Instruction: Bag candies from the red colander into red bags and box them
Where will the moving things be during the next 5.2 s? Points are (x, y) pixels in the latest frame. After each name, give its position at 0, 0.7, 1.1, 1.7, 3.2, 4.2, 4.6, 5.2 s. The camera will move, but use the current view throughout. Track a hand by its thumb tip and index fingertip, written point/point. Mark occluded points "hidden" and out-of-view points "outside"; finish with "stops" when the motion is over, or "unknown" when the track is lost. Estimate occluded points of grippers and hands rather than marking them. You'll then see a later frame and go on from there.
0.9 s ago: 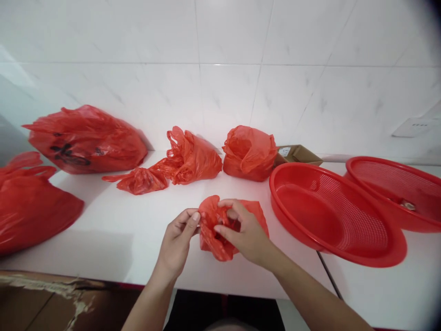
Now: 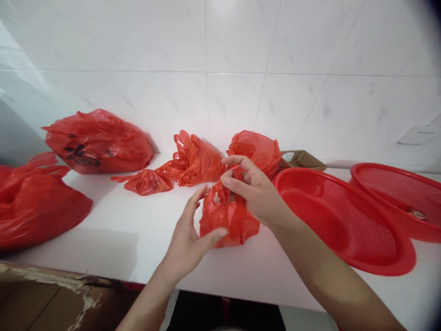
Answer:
small red bag of candies: (229, 217) (214, 214) (238, 228) (218, 216) (222, 223) (225, 215) stops
left hand: (224, 225)/(209, 190) (174, 182)/(174, 192) (249, 207)/(238, 207) (228, 188)/(227, 200) (194, 213)/(198, 211) (211, 200)/(211, 201) (209, 200)/(209, 212) (206, 203)/(205, 209)
right hand: (222, 179)/(222, 166) (282, 162)/(276, 149) (216, 172)/(214, 172) (242, 200)/(234, 190) (249, 198)/(247, 193) (241, 201)/(237, 199) (247, 202)/(240, 199) (247, 201)/(242, 199)

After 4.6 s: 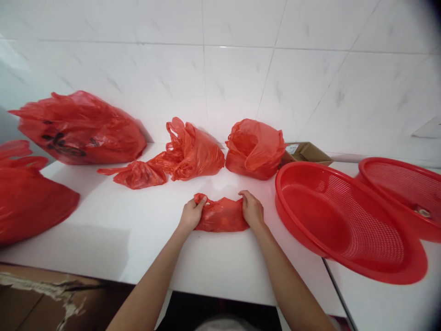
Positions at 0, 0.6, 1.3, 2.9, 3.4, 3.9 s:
left hand: (205, 197)/(205, 208) (202, 199)/(201, 204) (202, 200)/(200, 206) (221, 202)/(218, 208) (209, 197)/(215, 203) (188, 188)/(190, 187)
right hand: (246, 198)/(239, 195) (246, 197)/(240, 194) (225, 204)/(229, 201) (232, 205)/(231, 206) (238, 194)/(245, 198) (242, 193)/(249, 195)

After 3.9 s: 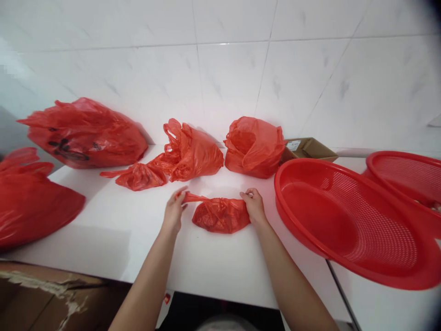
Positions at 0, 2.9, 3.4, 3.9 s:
red plastic colander: (351, 221) (351, 221) (382, 223) outside
red plastic colander: (408, 187) (408, 187) (408, 187) (317, 201)
small red bag of candies: (220, 215) (133, 183) stops
left hand: (185, 189)/(188, 188) (234, 253)/(236, 236) (332, 259)/(319, 210) (266, 246)/(268, 239)

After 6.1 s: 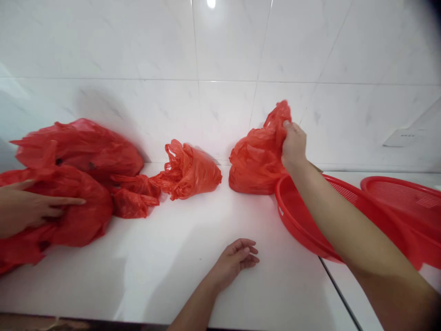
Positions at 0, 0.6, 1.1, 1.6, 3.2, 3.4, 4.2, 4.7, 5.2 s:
small red bag of candies: (131, 204) (131, 204) (131, 204) (131, 202) (136, 207) (131, 221) (117, 231) (131, 241) (141, 245)
small red bag of candies: (141, 187) (141, 187) (141, 187) (141, 187) (156, 194) (154, 203) (140, 209) (162, 217) (172, 223)
thin red plastic bag: (274, 129) (229, 242) (221, 236) (208, 235) (230, 225) stops
red bag stuffed with crumpled bags: (72, 207) (72, 207) (72, 207) (72, 207) (72, 207) (72, 207) (66, 210) (92, 204) (126, 180)
left hand: (252, 249)/(255, 246) (204, 237)/(211, 232) (200, 241)/(199, 229) (154, 206)/(145, 195) (151, 208)/(158, 182) (155, 215)/(157, 196) (92, 206)/(59, 185) (110, 212)/(119, 193) (142, 193)/(149, 179)
right hand: (284, 122)/(273, 131) (243, 245)/(242, 243) (250, 232)/(251, 218) (203, 221)/(198, 211) (208, 187)/(204, 181) (209, 178)/(209, 179) (137, 231)/(135, 210) (164, 238)/(157, 238) (173, 249)/(165, 247)

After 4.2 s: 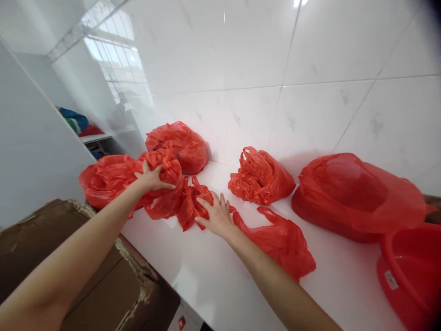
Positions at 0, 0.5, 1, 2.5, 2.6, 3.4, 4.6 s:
small red bag of candies: (186, 211) (192, 224) (198, 231) (184, 218) stops
small red bag of candies: (203, 200) (217, 212) (224, 222) (204, 203) stops
red bag stuffed with crumpled bags: (162, 184) (176, 184) (199, 172) (212, 154) (213, 153) (208, 158) (208, 162)
left hand: (174, 185)/(161, 164) (184, 194)/(191, 181) (208, 186)/(214, 175) (220, 158)/(214, 146) (219, 154)/(213, 145) (213, 157)/(211, 153) (215, 164)/(214, 160)
right hand: (198, 218)/(200, 199) (216, 234)/(210, 231) (222, 249)/(215, 243) (225, 188)/(221, 182) (223, 181)/(221, 174) (213, 180)/(212, 176) (207, 179)/(208, 175)

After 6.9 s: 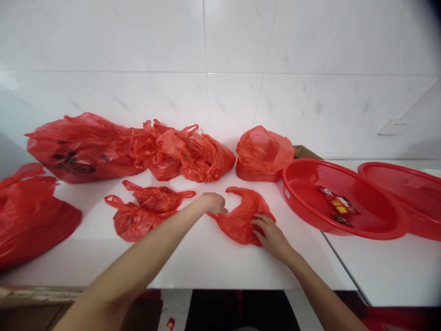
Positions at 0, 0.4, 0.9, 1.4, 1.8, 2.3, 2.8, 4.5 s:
thin red plastic bag: (243, 218) (253, 223) (247, 232) (254, 219) (259, 222) (260, 235) (259, 234) (253, 223)
bunch of wrapped candies: (339, 205) (339, 205) (339, 205) (339, 205) (339, 205) (332, 205) (325, 205) (248, 233)
left hand: (228, 212)/(225, 211) (244, 226)/(242, 233) (246, 235)/(247, 228) (205, 231)/(211, 229) (233, 226)/(237, 219) (238, 229)/(234, 214) (240, 225)/(235, 210) (228, 230)/(216, 212)
right hand: (257, 229)/(250, 224) (274, 225)/(268, 223) (255, 231)/(253, 231) (294, 202)/(295, 198) (281, 201)/(279, 201) unknown

